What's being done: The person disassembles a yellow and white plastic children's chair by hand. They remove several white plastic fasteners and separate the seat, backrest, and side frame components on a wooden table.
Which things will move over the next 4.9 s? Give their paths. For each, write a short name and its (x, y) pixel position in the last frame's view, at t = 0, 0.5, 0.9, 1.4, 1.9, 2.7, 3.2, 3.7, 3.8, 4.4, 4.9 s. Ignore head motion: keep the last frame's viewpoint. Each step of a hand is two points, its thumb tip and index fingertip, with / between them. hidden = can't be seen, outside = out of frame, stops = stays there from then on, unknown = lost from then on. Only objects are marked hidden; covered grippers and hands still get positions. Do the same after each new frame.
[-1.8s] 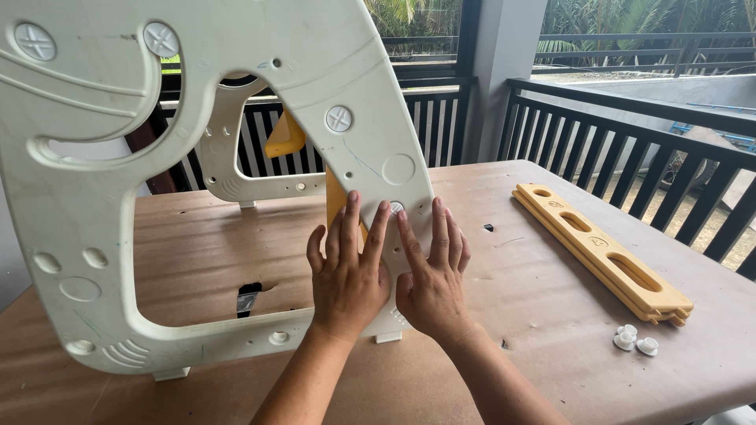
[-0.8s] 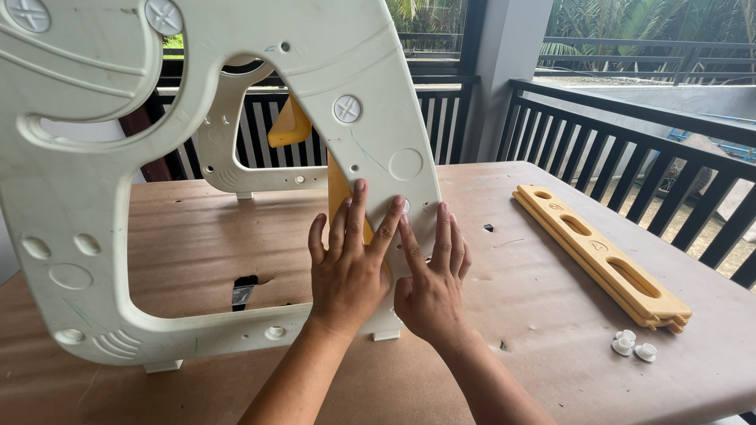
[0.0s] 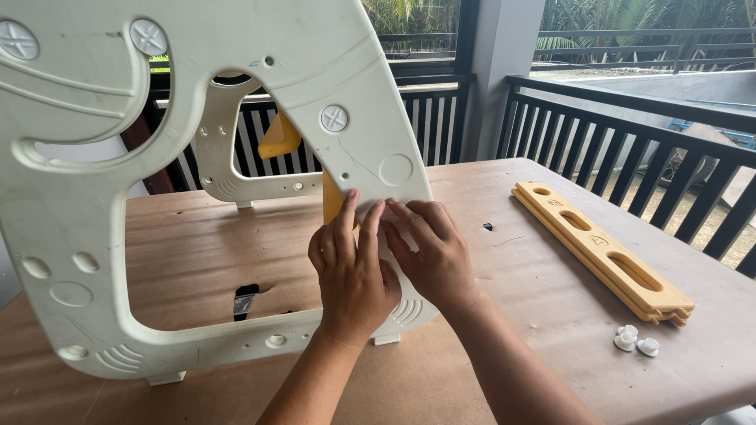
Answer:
white and yellow plastic chair frame: (219, 148) (219, 148) (219, 148) (219, 148) (219, 148) (240, 135) (227, 81) (186, 94) (197, 91) (315, 92) (306, 83)
yellow slotted plastic panel: (333, 201) (333, 201) (333, 201) (333, 201) (333, 201) (355, 204) (332, 170) (248, 226) (249, 207) (323, 200) (297, 178)
white plastic screw fastener: (387, 209) (387, 208) (387, 212) (478, 248) (583, 326) (600, 336) stops
left hand: (376, 255)/(376, 202) (378, 238)/(383, 202) (386, 223)/(382, 208) (482, 256)/(482, 252) (593, 323)/(605, 320) (444, 236)/(369, 214) (350, 236)/(266, 213) unknown
right hand: (387, 228)/(391, 200) (387, 224)/(393, 200) (396, 221)/(399, 205) (490, 261)/(488, 246) (597, 326)/(600, 315) (449, 256)/(451, 254) (395, 173)/(404, 163) (377, 148)/(381, 149) (390, 149)/(396, 151) (488, 210)/(505, 228) (490, 203)/(476, 193)

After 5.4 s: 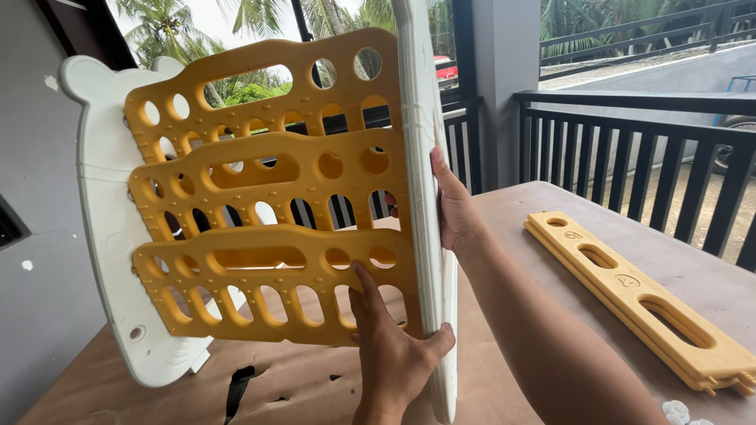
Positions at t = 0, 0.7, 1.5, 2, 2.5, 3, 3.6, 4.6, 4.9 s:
white and yellow plastic chair frame: (278, 189) (327, 230) (312, 232) (300, 244) stops
yellow slotted plastic panel: (266, 286) (196, 273) (175, 265) (166, 278) stops
white plastic screw fastener: hidden (258, 343) (250, 322) stops
left hand: (447, 328)/(349, 267) (226, 405)/(230, 328) (214, 378)/(225, 332) (219, 382)/(223, 331) (212, 383)/(219, 341) (223, 391)/(221, 338) (224, 393)/(239, 330) (212, 395)/(246, 328) (217, 387)/(233, 330)
right hand: (439, 146)/(392, 166) (270, 252)/(267, 249) (254, 340)/(266, 324) (245, 343)/(267, 321) (254, 331)/(273, 312) (248, 329)/(276, 317) (242, 345)/(273, 322) (251, 341)/(278, 330) (249, 336)/(279, 327)

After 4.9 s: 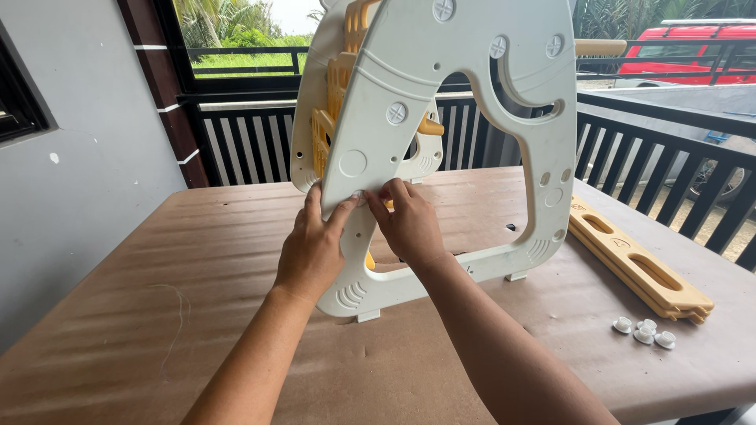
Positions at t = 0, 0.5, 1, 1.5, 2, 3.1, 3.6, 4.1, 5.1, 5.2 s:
white plastic screw fastener: (359, 197) (360, 193) (361, 229) (367, 204) stops
left hand: (334, 232)/(358, 191) (335, 228)/(359, 193) (332, 260)/(363, 218) (329, 242)/(363, 195) (333, 239)/(357, 202) (335, 239)/(355, 206) (332, 239)/(362, 197) (334, 238)/(365, 196) (332, 247)/(360, 196) (333, 244)/(359, 198)
right hand: (367, 197)/(385, 197) (364, 200)/(387, 198) (359, 223)/(381, 222) (371, 205)/(388, 205) (374, 200)/(390, 205) (370, 205)/(389, 207) (367, 208)/(387, 210) (373, 203)/(389, 210) (369, 213)/(391, 204) (374, 211)/(390, 206)

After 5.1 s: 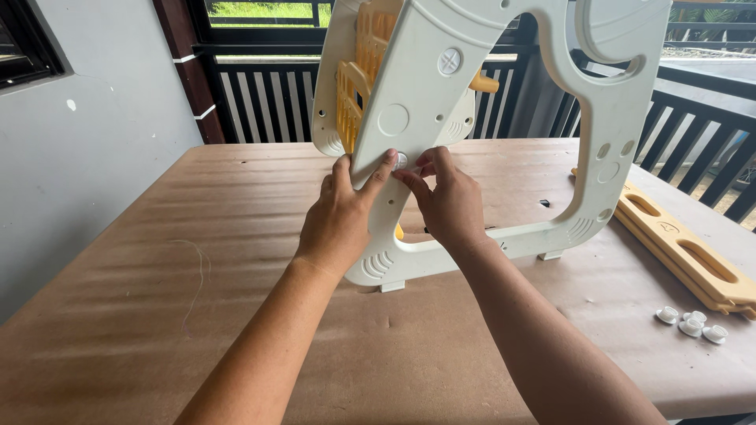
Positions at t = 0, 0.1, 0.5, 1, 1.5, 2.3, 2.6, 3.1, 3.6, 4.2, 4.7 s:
white and yellow plastic chair frame: (482, 87) (482, 87) (482, 87) (482, 87) (482, 87) (482, 87) (482, 87) (482, 87) (486, 94) (461, 75) (488, 77)
yellow slotted plastic panel: (351, 109) (351, 109) (351, 109) (351, 109) (351, 109) (351, 109) (351, 109) (351, 109) (355, 114) (355, 151) (354, 141)
white plastic screw fastener: (399, 161) (398, 164) (402, 166) (395, 168) (501, 231) (696, 341) (692, 345) stops
left hand: (358, 213)/(392, 158) (359, 210)/(392, 160) (377, 201)/(389, 159) (388, 183)/(389, 170) (494, 241)/(497, 220) (687, 370)/(699, 315) (671, 361)/(679, 317) (392, 237)/(367, 205) (368, 227)/(357, 237) (422, 248)/(413, 253) (428, 190)/(452, 152)
right hand: (400, 177)/(424, 169) (405, 176)/(424, 170) (398, 182)/(421, 160) (392, 184)/(398, 169) (499, 237)/(507, 208) (685, 346)/(704, 329) (676, 345)/(696, 333) (505, 287)/(516, 275) (369, 147)/(472, 87) (429, 153)/(537, 76) (431, 135)/(553, 65)

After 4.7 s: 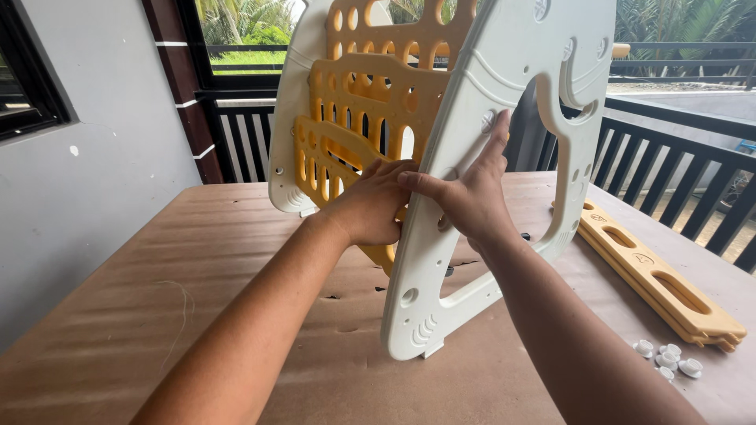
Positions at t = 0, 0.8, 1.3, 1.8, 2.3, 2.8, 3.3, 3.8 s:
white and yellow plastic chair frame: (455, 130) (440, 113) (433, 115) (443, 112) (431, 109) (422, 125) stops
yellow slotted plastic panel: (337, 183) (336, 197) (324, 189) (327, 190) (345, 208) (326, 270) (316, 265) (680, 95)
left hand: (407, 229)/(429, 194) (391, 215)/(389, 205) (387, 212)/(395, 193) (378, 212)/(391, 194) (457, 199)/(464, 190) (403, 269)/(397, 229) (338, 288)/(310, 281) (621, 200)/(488, 110)
right hand: (406, 181)/(514, 118) (447, 165)/(534, 100) (430, 223)/(465, 170) (426, 231)/(460, 176) (418, 229)/(449, 170) (366, 328)/(373, 268) (378, 266)/(373, 269) outside

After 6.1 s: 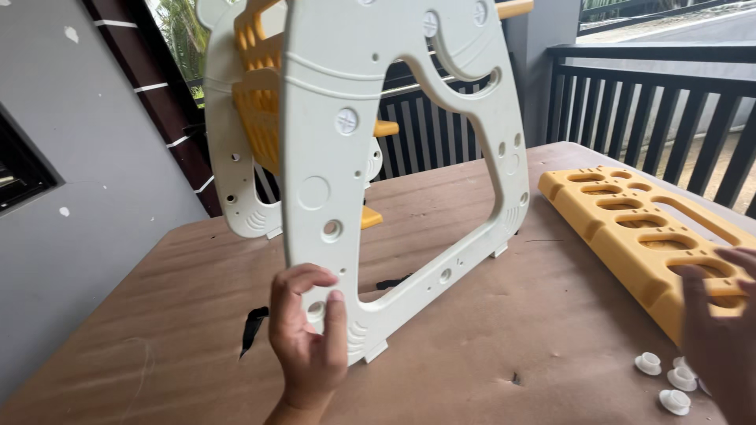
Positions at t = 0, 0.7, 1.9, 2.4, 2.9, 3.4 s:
white and yellow plastic chair frame: (354, 136) (270, 177) (293, 176) stops
white plastic screw fastener: (346, 122) (346, 122) (255, 177) (261, 170) stops
left hand: (334, 296)/(330, 281) (223, 313)/(226, 292) (234, 224)/(209, 188) (228, 225)/(216, 190) (227, 226)/(197, 174) (230, 210)/(205, 177)
right hand: (661, 272)/(695, 249) (267, 200)/(285, 163) (225, 170)/(267, 127) (220, 169)/(258, 153) (228, 183)/(259, 160) (223, 182)/(263, 167)

